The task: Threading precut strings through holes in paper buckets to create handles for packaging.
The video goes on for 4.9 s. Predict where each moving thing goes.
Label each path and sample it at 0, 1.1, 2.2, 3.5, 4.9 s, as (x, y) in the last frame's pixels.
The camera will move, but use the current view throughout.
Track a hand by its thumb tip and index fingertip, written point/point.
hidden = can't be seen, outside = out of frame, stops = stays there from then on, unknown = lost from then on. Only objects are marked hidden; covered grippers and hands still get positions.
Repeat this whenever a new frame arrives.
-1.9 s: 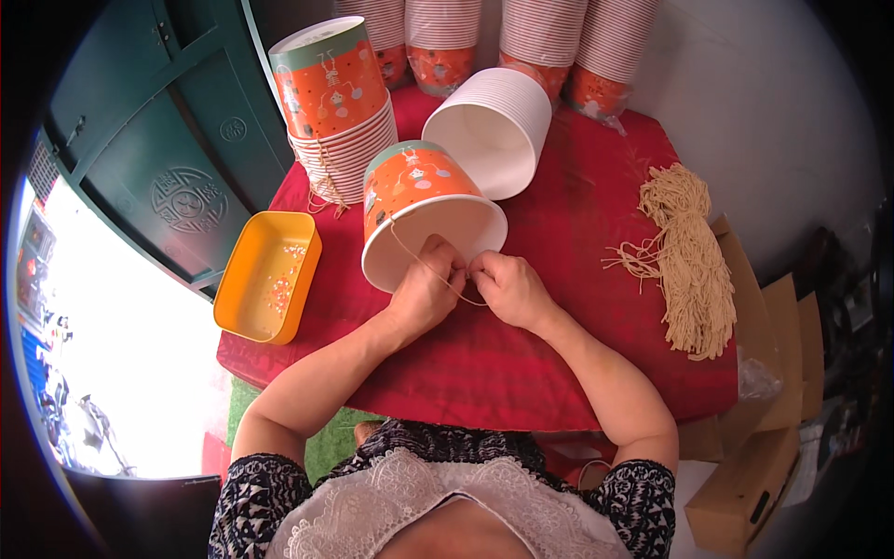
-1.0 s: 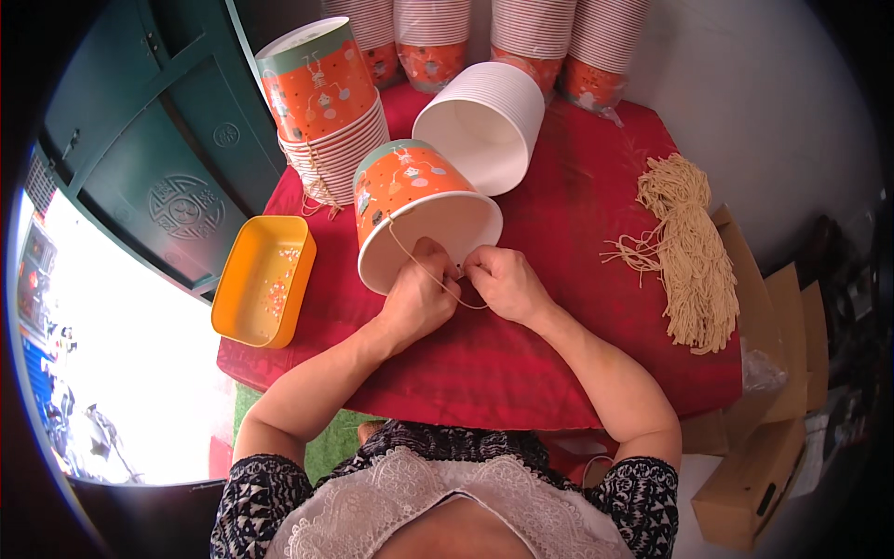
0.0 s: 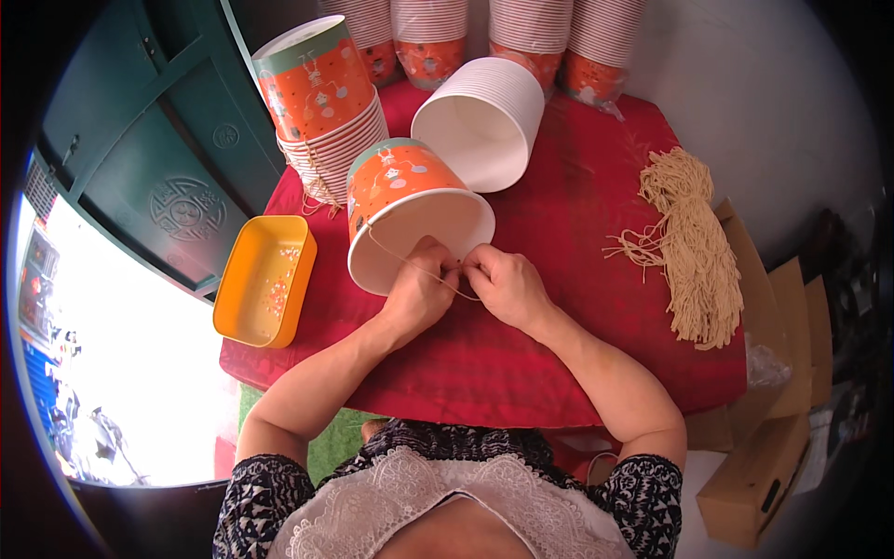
orange printed paper bucket: (415, 210) (409, 210) (413, 210) (436, 207) (452, 210)
tan handle string: (419, 268) (420, 261) (427, 263) (492, 280) (453, 302)
left hand: (452, 273)/(450, 271) (448, 270)/(441, 266) (457, 281)/(448, 269) (472, 330)/(461, 326) (418, 217)/(439, 212)
right hand: (473, 266)/(474, 265) (484, 264)/(485, 266) (480, 272)/(480, 270) (502, 237)/(511, 253) (463, 294)/(466, 277)

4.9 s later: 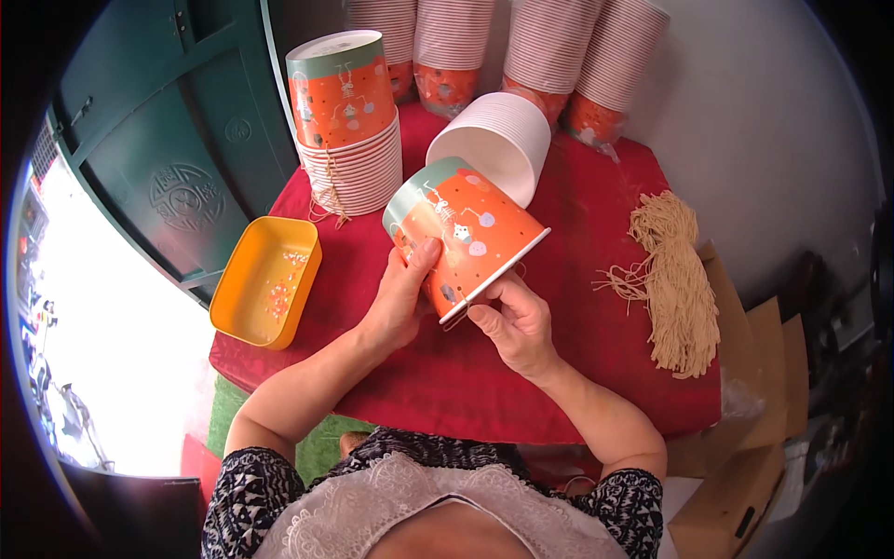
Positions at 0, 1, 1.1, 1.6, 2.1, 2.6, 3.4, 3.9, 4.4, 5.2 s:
orange printed paper bucket: (461, 235) (416, 239) (417, 241) (450, 267) (460, 269) (454, 263) (449, 257) (439, 243) (450, 237) (270, 132)
tan handle string: (455, 320) (489, 239) (483, 246) (532, 259) (539, 279) (523, 306) (530, 255) (521, 200) (468, 359) (376, 263)
left hand: (430, 238)/(445, 236) (313, 184)/(378, 191) (328, 189)/(378, 193) (380, 245)/(406, 207) (396, 263)/(403, 194) (393, 267)/(385, 175) (386, 253)/(391, 182) (354, 202)/(396, 199) (380, 288)/(406, 199) (200, 211)/(223, 152)
right hand: (466, 314)/(469, 298) (482, 320)/(488, 317) (484, 323)/(489, 317) (569, 250)/(521, 251) (560, 258)/(532, 287) (531, 265)/(540, 297) (530, 268)/(511, 268) (464, 324)/(461, 314) (537, 287)/(524, 306) (520, 265)/(504, 272)

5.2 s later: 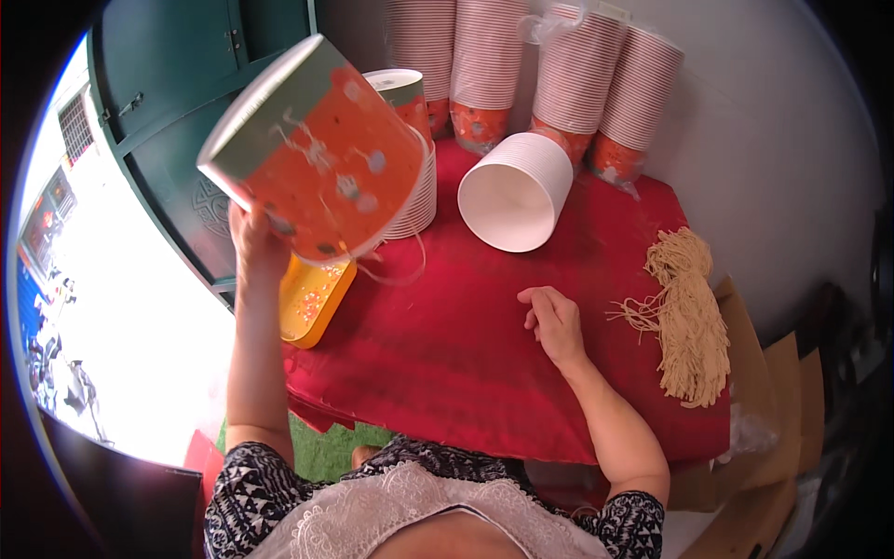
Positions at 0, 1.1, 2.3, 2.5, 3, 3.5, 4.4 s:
orange printed paper bucket: (319, 154) (328, 67) (383, 114) stops
tan handle string: (405, 278) (355, 116) (372, 179) (369, 181) stops
left hand: (253, 214)/(274, 166) (286, 76)/(304, 66) (350, 80)/(319, 56) (380, 86)/(332, 57) (387, 90)/(337, 64) (388, 96)/(344, 71) (387, 102)/(341, 76)
right hand: (537, 291)/(522, 297) (517, 303)/(511, 316) stops

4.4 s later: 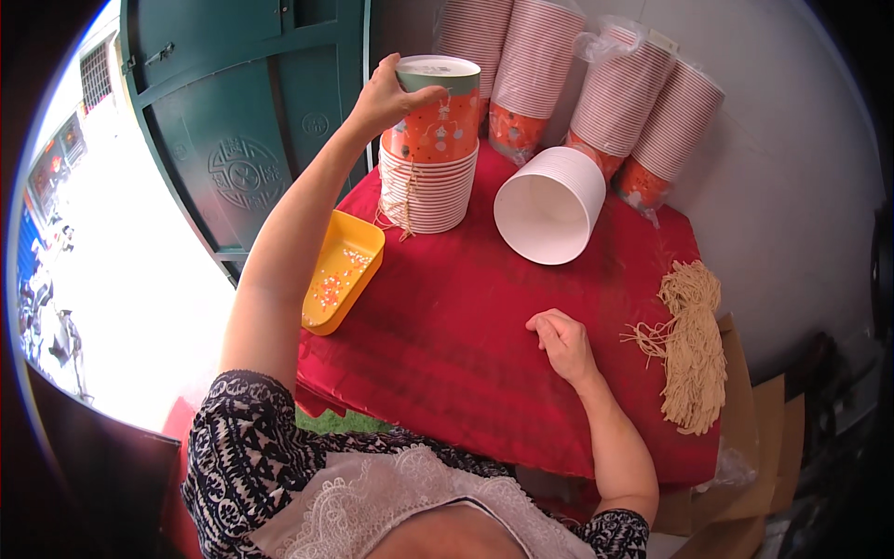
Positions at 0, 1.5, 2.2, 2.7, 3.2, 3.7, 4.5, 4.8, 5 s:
orange printed paper bucket: (542, 218) (540, 217) (562, 229) (543, 220) (529, 252) (543, 268) stops
stack of nested paper buckets: (562, 180) (563, 182) (559, 174) (556, 163) (551, 172) stops
left hand: (444, 95)/(398, 59) (497, 213)/(486, 210) (514, 228)/(509, 228) (494, 219)/(495, 216) (479, 231)/(487, 207) (514, 242)/(524, 217) (511, 308)/(525, 298) (521, 319)/(530, 309) (522, 321)/(527, 311)
right hand: (540, 319)/(532, 327) (566, 247)/(584, 252) (597, 244)/(604, 252) (581, 242)/(587, 245) (564, 298)/(570, 315) (532, 322)/(530, 313) (551, 326)/(552, 302) (550, 319)/(556, 298) (542, 323)/(548, 304)

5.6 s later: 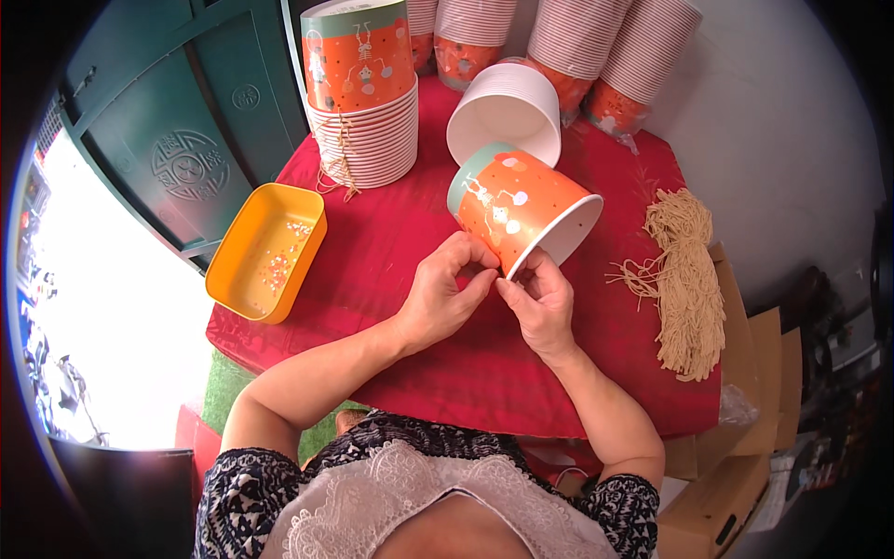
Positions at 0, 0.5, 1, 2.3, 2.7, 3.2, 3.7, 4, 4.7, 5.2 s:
orange printed paper bucket: (521, 207) (529, 211) (529, 211) (477, 232) stops
tan handle string: hidden hidden hidden (618, 278) (611, 280) (607, 274) (615, 294) (615, 336) (608, 354) (617, 340)
left hand: (488, 276)/(488, 266) (490, 273)/(486, 271) (481, 269)/(478, 266) (276, 226)/(270, 200) (300, 234)/(298, 209) (404, 277)/(416, 229) (446, 284)/(455, 269) (498, 342)/(471, 336) (503, 346)/(490, 351) (475, 265)/(470, 264)
right hand: (500, 280)/(508, 265) (490, 285)/(502, 275) (495, 282)/(505, 273) (633, 279)/(632, 274) (616, 283)/(619, 278) (615, 272)/(615, 271) (552, 307)/(561, 310) (534, 333)/(542, 336) (510, 356)/(521, 358) (536, 318)/(538, 329)

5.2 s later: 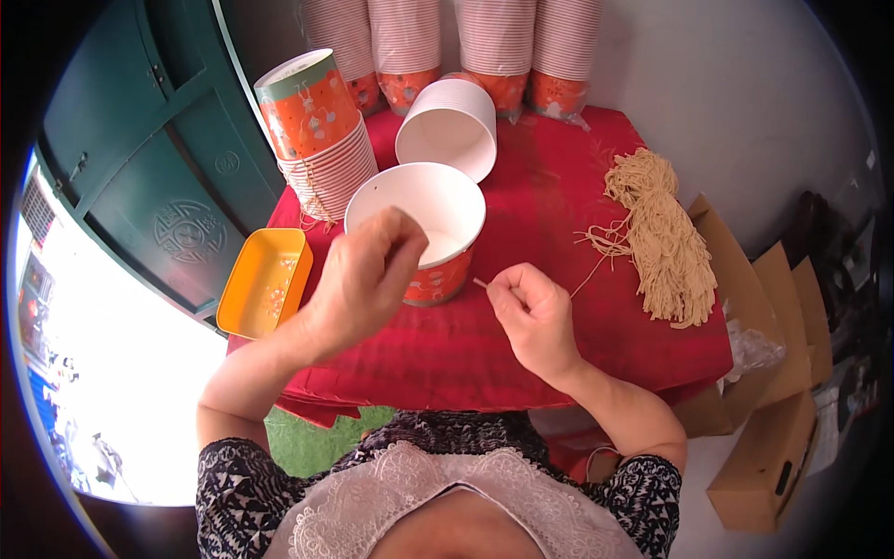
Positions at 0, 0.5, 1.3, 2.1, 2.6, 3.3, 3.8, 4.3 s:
orange printed paper bucket: (419, 231) (417, 231) (417, 231) (406, 214) (408, 221) stops
tan handle string: (574, 292) (566, 299) (561, 304) (532, 302) (575, 294) (578, 285) (455, 288) (491, 327)
left hand: (415, 249)/(410, 249) (435, 236)/(446, 231) (454, 250)/(460, 249) (439, 247)/(434, 250) (444, 269)/(441, 270) (453, 263)/(454, 267) stops
right hand: (490, 288)/(494, 298) (486, 263)/(489, 273) (472, 252)/(475, 263) (453, 238)/(462, 252) (459, 249)/(481, 260) (473, 261)/(475, 269) (459, 294)/(473, 291) (470, 251)/(464, 239)

